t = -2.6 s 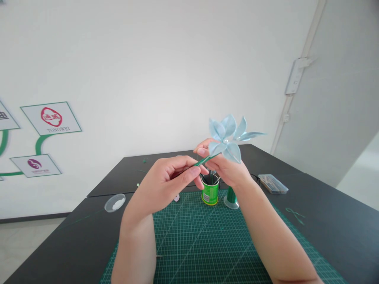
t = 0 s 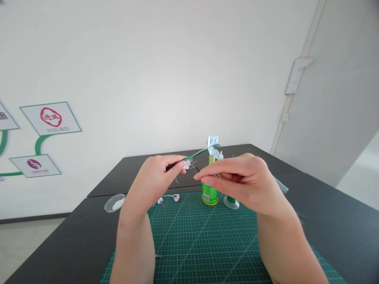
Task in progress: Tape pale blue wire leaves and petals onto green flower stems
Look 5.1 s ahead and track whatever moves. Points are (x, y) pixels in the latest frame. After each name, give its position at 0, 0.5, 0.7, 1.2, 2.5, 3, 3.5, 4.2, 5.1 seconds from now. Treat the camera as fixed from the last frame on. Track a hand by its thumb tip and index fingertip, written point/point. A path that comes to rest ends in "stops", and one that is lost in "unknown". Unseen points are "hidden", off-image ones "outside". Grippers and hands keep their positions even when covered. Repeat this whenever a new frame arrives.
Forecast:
green stem with pale blue flowers: (201, 151) (200, 165) (203, 166) (204, 167) (194, 144) (193, 149) (206, 174) (222, 184) (186, 142)
left hand: (186, 161)/(187, 172) (190, 170)/(194, 176) (191, 171)/(194, 180) (190, 171)/(188, 188) (181, 156)/(179, 155) (182, 157)/(182, 159) (190, 176)/(191, 182) (196, 185)/(197, 188) (170, 155)/(173, 151)
right hand: (201, 178)/(194, 183) (213, 167)/(197, 166) (217, 164)/(201, 163) (220, 161)/(204, 161) (201, 181)/(194, 188) (215, 206)/(201, 212) (216, 163)/(206, 163) (200, 154)/(192, 153) (213, 139)/(206, 140)

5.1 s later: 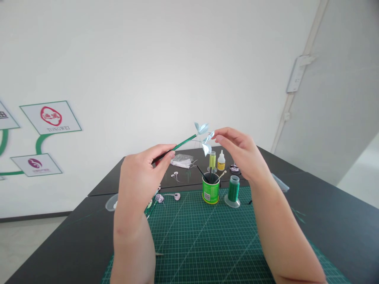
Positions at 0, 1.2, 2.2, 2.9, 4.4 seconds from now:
green stem with pale blue flowers: (188, 140) (195, 145) (187, 132) (189, 131) (82, 97)
thin green thread: hidden (202, 149) (195, 144) hidden (160, 136)
left hand: (171, 154)/(175, 149) (177, 156)/(182, 153) (169, 149)/(173, 142) (173, 148)/(177, 142) (104, 141)/(93, 126)
right hand: (215, 137)/(208, 139) (230, 127)/(213, 122) (218, 133)/(215, 146) (189, 170)/(192, 177) (226, 143)/(224, 150)

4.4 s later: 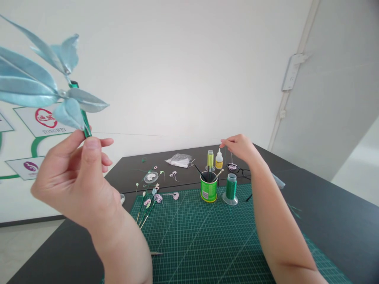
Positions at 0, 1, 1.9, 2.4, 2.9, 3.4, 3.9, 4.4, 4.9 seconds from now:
green stem with pale blue flowers: (74, 99) (175, 125) (195, 126) (206, 139) (223, 179) (214, 166) (189, 140) (209, 166) (226, 194)
left hand: (99, 142)/(87, 127) (163, 144)/(164, 137) (183, 144)/(185, 138) (191, 153)/(193, 155) (205, 179)/(204, 187) (190, 170)/(193, 172) (173, 153)/(177, 151) (190, 167)/(194, 171) (200, 191)/(201, 195)
right hand: (223, 142)/(221, 149) (204, 190)/(193, 185) (200, 152)/(193, 152) (208, 161)/(198, 168) (231, 144)/(215, 144) (203, 152)/(194, 153) (215, 198)/(205, 206) (224, 183)/(201, 182) (221, 155)/(206, 152)

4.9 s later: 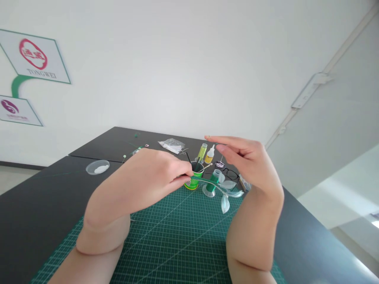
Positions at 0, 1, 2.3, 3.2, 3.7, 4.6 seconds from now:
green stem with pale blue flowers: (210, 183) (202, 124) (197, 132) (195, 154) (196, 146) (192, 120)
left hand: (187, 174)/(186, 179) (173, 135)/(182, 129) (174, 136)/(182, 134) (175, 152)/(182, 152) (172, 146)/(180, 144) (175, 127)/(176, 122)
right hand: (217, 147)/(203, 140) (195, 162)/(183, 158) (240, 123)/(226, 106) (237, 121)/(234, 105) (212, 130)/(210, 122) (190, 144)/(187, 158)

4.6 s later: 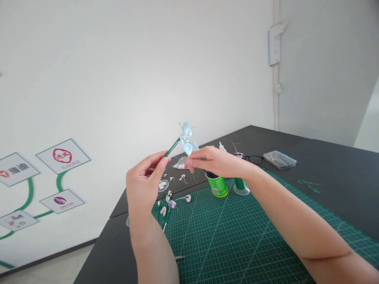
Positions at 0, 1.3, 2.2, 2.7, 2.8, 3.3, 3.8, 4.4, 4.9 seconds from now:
green stem with pale blue flowers: (176, 144) (76, 141) (168, 145) (188, 146) (189, 145) (187, 140) (190, 142) (195, 146) (196, 149)
left hand: (166, 157)/(165, 152) (103, 171)/(96, 157) (162, 159)/(161, 152) (180, 159)/(181, 150) (180, 159)/(183, 152) (181, 154)/(181, 149) (183, 156)/(178, 152) (185, 159)/(183, 153) (180, 163)/(181, 155)
right hand: (186, 162)/(192, 174) (241, 148)/(243, 147) (222, 134)/(209, 136) (183, 162)/(169, 145) (182, 160)/(171, 144) (182, 151)/(180, 153) (180, 156)/(184, 158) (180, 156)/(182, 159) (182, 159)/(184, 165)

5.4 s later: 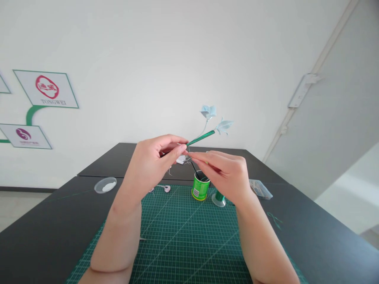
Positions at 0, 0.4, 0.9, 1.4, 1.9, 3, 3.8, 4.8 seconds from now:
green stem with pale blue flowers: (201, 137) (199, 143) (202, 169) (214, 196) (216, 192) (218, 193) (208, 176) (199, 196)
thin green thread: hidden hidden hidden (210, 168) (205, 165) (202, 166) (199, 161) (208, 160)
left hand: (185, 146)/(189, 145) (185, 150)/(189, 152) (189, 170)/(189, 178) (192, 188)/(195, 195) (193, 187)/(196, 194) (192, 185)/(195, 190) (185, 172)/(192, 174) (181, 185)/(187, 190)
right hand: (195, 159)/(185, 158) (194, 173)/(184, 174) (214, 169)/(201, 165) (226, 155)/(214, 151) (216, 149)/(207, 145) (212, 151)/(203, 147) (209, 151)/(200, 149) (223, 140)/(215, 138)

